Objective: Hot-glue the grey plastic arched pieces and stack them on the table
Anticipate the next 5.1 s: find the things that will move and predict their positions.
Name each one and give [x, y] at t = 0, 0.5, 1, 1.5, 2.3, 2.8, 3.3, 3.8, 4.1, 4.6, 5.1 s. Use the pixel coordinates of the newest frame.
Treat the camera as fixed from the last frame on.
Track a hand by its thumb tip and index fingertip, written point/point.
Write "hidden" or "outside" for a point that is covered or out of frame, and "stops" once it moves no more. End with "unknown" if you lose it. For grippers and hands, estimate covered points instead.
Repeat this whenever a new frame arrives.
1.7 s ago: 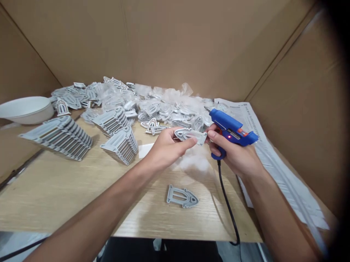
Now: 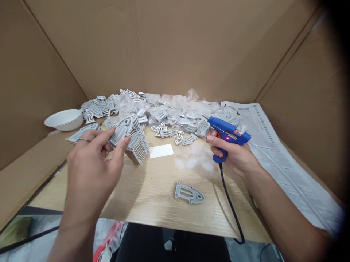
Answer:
grey plastic arched piece: [121, 133] [126, 136] [132, 137] stops
left hand: [129, 138]/[124, 135] [134, 138]/[126, 133] [139, 140]/[132, 135] [140, 141]/[129, 137] [136, 144]/[128, 139] [137, 145]/[126, 139] [136, 148]/[125, 140] [138, 148]/[126, 140] [138, 158]/[120, 146] [142, 163]/[133, 158] [142, 158]/[128, 153]

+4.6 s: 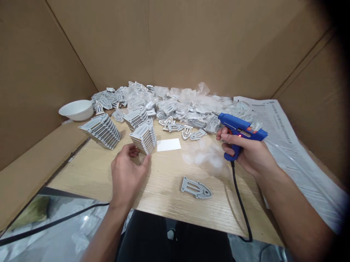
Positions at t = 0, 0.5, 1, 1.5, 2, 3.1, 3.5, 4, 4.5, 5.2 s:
blue hot glue gun: [240, 130] [241, 131] [240, 131] [239, 131] [238, 131] [211, 142] [240, 127] [233, 131] [228, 135] [234, 128]
grey plastic arched piece: [140, 131] [140, 131] [142, 122] stops
stack of grey arched pieces: [146, 140] [147, 136] [146, 132] [146, 131] stops
grey plastic arched piece: [187, 132] [187, 132] [187, 132] [187, 132] [187, 132] [188, 130] [189, 126] [204, 133] [205, 137] [200, 130]
left hand: [149, 155]/[140, 149] [149, 150]/[136, 144] [148, 147]/[145, 148] [148, 145]/[146, 146] [148, 145]/[147, 145] [189, 135]/[186, 134] [188, 128]/[191, 132] [207, 139]/[207, 135] [207, 142]/[212, 140] [206, 128]/[203, 130]
right hand: [218, 135]/[223, 135] [219, 135]/[224, 135] [217, 136]/[222, 136] [217, 137]/[221, 135] [216, 137]/[221, 135] [203, 156]/[207, 148] [214, 132]/[225, 133] [207, 139]/[218, 134] [204, 139]/[220, 138] [220, 126]/[214, 129]

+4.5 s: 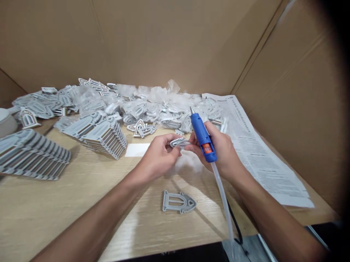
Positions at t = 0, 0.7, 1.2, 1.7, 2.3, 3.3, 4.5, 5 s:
blue hot glue gun: [203, 137] [208, 130] [206, 138] [207, 141] [207, 142] [196, 150] [211, 140] [211, 141]
grey plastic arched piece: [180, 143] [173, 136] [163, 131] [162, 130] [163, 131] [164, 132] [166, 135] [166, 136]
left hand: [184, 147]/[188, 143] [181, 132]/[178, 134] [179, 135]/[167, 132] [180, 136]/[171, 138] [180, 136]/[175, 140] [182, 139]/[175, 140] [175, 131]/[169, 136] [173, 134]/[169, 137]
right hand: [181, 145]/[196, 140] [194, 130]/[189, 131] [188, 145]/[186, 147] [192, 153]/[186, 147] [191, 152]/[182, 142] [194, 157]/[180, 150] [185, 146]/[200, 155] [185, 147]/[201, 154]

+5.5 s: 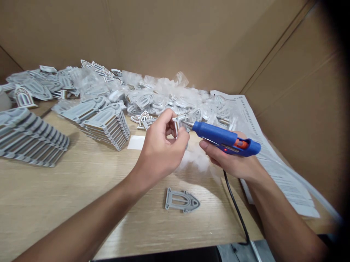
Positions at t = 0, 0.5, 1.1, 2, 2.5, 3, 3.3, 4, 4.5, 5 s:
blue hot glue gun: [225, 140] [224, 140] [209, 146] [223, 127] [231, 124] [231, 122] [230, 123] [196, 141] [226, 122] [232, 121]
grey plastic arched piece: [178, 127] [178, 127] [177, 128] [150, 153] [166, 144] [146, 143] [148, 151] [145, 144] [144, 140] [144, 140]
grey plastic arched piece: hidden hidden hidden [186, 135] [186, 135] [186, 135] [186, 135] [186, 135] [188, 132] [198, 131]
small white card: [137, 143] [137, 143] [137, 143] [137, 143] [137, 143] [166, 135] [168, 135] [168, 135] hidden hidden
left hand: [183, 129]/[179, 132] [181, 129]/[178, 132] [182, 130]/[178, 134] [146, 157]/[148, 156] [154, 149]/[161, 149] [144, 148]/[152, 145] [150, 154]/[144, 146] [152, 144]/[156, 140] [181, 134]/[177, 135] [191, 130]/[193, 137]
right hand: [194, 144]/[217, 154] [193, 145]/[216, 154] [192, 142]/[206, 151] [207, 126]/[211, 137] [213, 121]/[221, 139] [213, 121]/[219, 139] [212, 122]/[220, 139] [183, 155]/[191, 149] [204, 132]/[212, 137] [202, 129]/[213, 133]

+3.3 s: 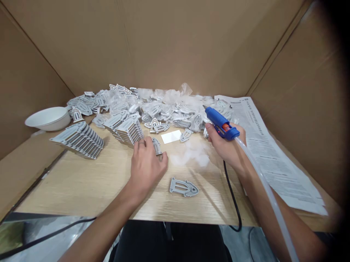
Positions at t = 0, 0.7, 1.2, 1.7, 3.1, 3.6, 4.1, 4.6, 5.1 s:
blue hot glue gun: [221, 124] [196, 140] [220, 124] [223, 123] [227, 134] [222, 137] stops
grey plastic arched piece: [156, 147] [155, 142] [153, 139] stops
grey plastic arched piece: [186, 135] [186, 135] [189, 133] [191, 131] [184, 122] stops
left hand: [159, 151]/[155, 145] [161, 144]/[164, 141] [185, 135]/[182, 136] [191, 131]/[193, 137] [196, 126]/[187, 125] [194, 128]/[186, 127] stops
right hand: [207, 124]/[215, 138] [186, 153]/[193, 148] [202, 133]/[209, 137] [198, 130]/[209, 133] [212, 146]/[206, 141] [208, 147]/[199, 135] [206, 145]/[205, 145] [209, 148]/[208, 149] [209, 149]/[209, 150]

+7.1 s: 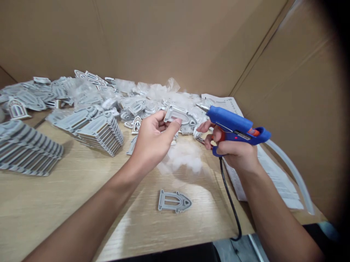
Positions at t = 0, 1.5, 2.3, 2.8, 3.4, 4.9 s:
blue hot glue gun: [235, 127] [220, 137] [220, 136] [217, 136] [223, 131] [219, 127]
grey plastic arched piece: [180, 119] [181, 122] [181, 123] [180, 123] [184, 128] [172, 134]
left hand: [184, 119]/[178, 125] [190, 124]/[180, 128] [190, 124]/[180, 128] [186, 126]/[175, 132] [193, 126]/[181, 130] [140, 149]/[135, 144]
right hand: [215, 150]/[217, 142] [206, 154]/[206, 150] [205, 154]/[206, 150] [203, 157]/[202, 150] [203, 156]/[207, 143] [195, 133]/[205, 137]

